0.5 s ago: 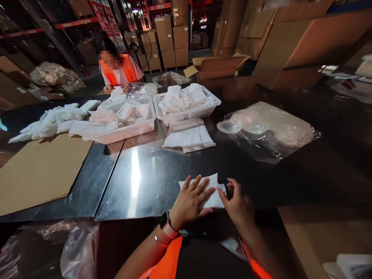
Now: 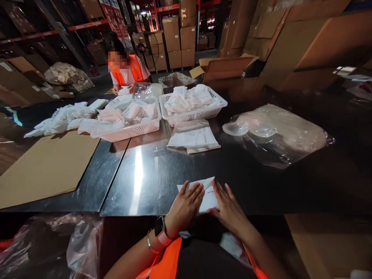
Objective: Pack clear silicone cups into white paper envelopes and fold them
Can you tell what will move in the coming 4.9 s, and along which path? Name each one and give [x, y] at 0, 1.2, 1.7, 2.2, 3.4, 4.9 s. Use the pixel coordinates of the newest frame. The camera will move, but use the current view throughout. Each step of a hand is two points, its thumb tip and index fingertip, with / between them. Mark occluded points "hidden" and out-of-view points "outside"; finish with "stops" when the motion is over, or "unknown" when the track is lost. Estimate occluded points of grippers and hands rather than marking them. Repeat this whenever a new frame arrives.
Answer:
white paper envelope: [201, 195] [134, 143] [150, 103] hidden hidden hidden
white paper envelope: [193, 139] [193, 139] [193, 139] hidden [190, 178] [191, 170]
clear silicone cup: [235, 129] [235, 129] [235, 129] [235, 128] [194, 216] hidden
left hand: [204, 209]/[205, 191] [145, 142]/[147, 135] [155, 111]/[156, 99] unknown

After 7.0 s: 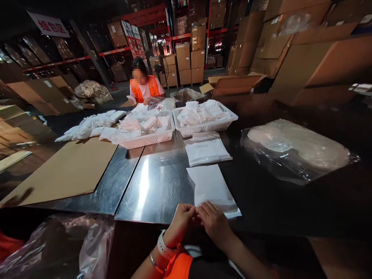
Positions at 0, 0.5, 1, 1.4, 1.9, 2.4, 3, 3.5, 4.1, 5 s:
white paper envelope: [212, 190] [214, 194] [217, 199] [218, 205] [223, 208] [222, 209] [219, 209] [218, 206] [216, 194] [150, 125]
left hand: [202, 205]/[196, 219] [203, 208]/[196, 223] [202, 200]/[213, 194] [220, 203]/[231, 196] [212, 225]/[225, 214] [213, 221]/[219, 214] [198, 205]/[200, 217] [196, 197]/[198, 206] [230, 217]/[231, 198] [159, 131]/[161, 126]

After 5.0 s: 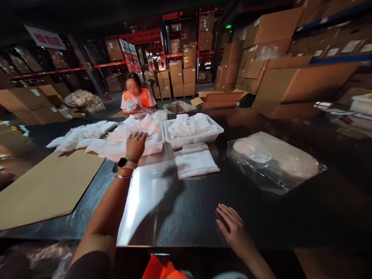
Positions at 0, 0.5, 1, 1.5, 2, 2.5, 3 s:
white paper envelope: [196, 163] [197, 163] [196, 163] [195, 210] [192, 207] [193, 207] [193, 214]
clear silicone cup: [260, 156] [260, 156] [258, 157] [242, 206] [228, 202] [198, 246] [193, 247]
left hand: [147, 144]/[150, 138] [193, 176]/[196, 174] [197, 176]/[198, 176] [192, 231]/[199, 228] [185, 225]/[194, 223] [183, 222]/[187, 227] [178, 224]/[182, 230]
right hand: [220, 219]/[217, 207] [245, 158]/[247, 155] [247, 154]/[250, 155] [250, 221]/[236, 212] [228, 210]/[226, 208] [208, 260]/[203, 255] [203, 261]/[196, 254]

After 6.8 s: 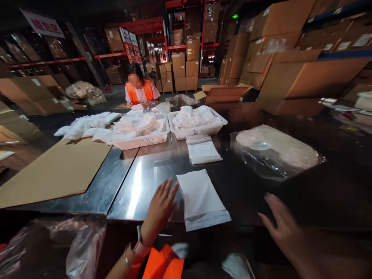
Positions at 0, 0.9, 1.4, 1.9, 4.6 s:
white paper envelope: [204, 152] [204, 152] [204, 152] [204, 152] [199, 191]
left hand: [173, 199]/[178, 186] [187, 201]/[190, 206] [185, 189]/[188, 198] [212, 208]/[212, 190] [188, 205]/[189, 205]
right hand: [259, 212]/[258, 197] [221, 199]/[219, 204] [218, 188]/[215, 197] unknown

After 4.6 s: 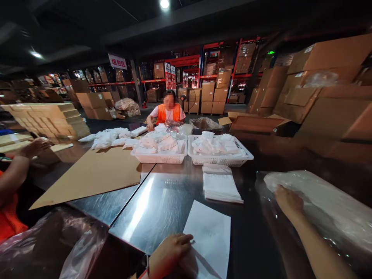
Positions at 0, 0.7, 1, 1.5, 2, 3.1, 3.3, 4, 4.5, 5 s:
white paper envelope: [207, 239] [206, 247] [207, 245] [205, 242] [205, 242] [206, 242] [205, 240] [203, 239] [204, 246] [205, 236]
clear silicone cup: hidden [278, 236] [245, 236] outside [340, 250] [335, 226] [251, 212] [251, 213] [257, 202] [249, 206]
clear silicone cup: hidden [258, 241] [296, 257] stops
left hand: [190, 251]/[193, 251] [188, 241]/[193, 245] [184, 246]/[192, 249] [181, 248]/[192, 252] [182, 247]/[191, 251] [184, 251]/[191, 254] [183, 249]/[191, 253] [183, 245]/[190, 249] [182, 243]/[191, 245] [189, 242]/[193, 247]
right hand: [276, 189]/[275, 193] [273, 243]/[256, 222] [249, 237]/[245, 228] outside [289, 243]/[305, 237] [307, 232]/[303, 228] [253, 228]/[247, 220] [238, 226]/[240, 221] [260, 205]/[256, 204] [247, 215]/[240, 211]

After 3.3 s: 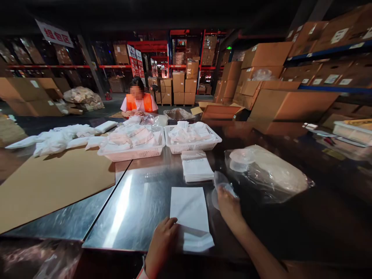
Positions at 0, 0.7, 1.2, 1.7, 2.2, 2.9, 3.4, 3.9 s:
white paper envelope: [191, 218] [189, 217] [191, 223] [192, 213] [191, 219] [194, 215] [199, 210] [192, 210]
clear silicone cup: [224, 184] [224, 185] [227, 176] [222, 181] [230, 166] hidden hidden hidden
left hand: [172, 233]/[179, 233] [172, 229]/[178, 230] [170, 228]/[179, 226] [176, 225]/[180, 227] [172, 229]/[180, 230] [175, 231]/[185, 229] [192, 237]/[200, 230] [175, 229]/[177, 219]
right hand: [225, 196]/[221, 192] [215, 198]/[216, 194] [230, 177]/[226, 177] [220, 188]/[215, 186] [229, 175]/[225, 173] unknown

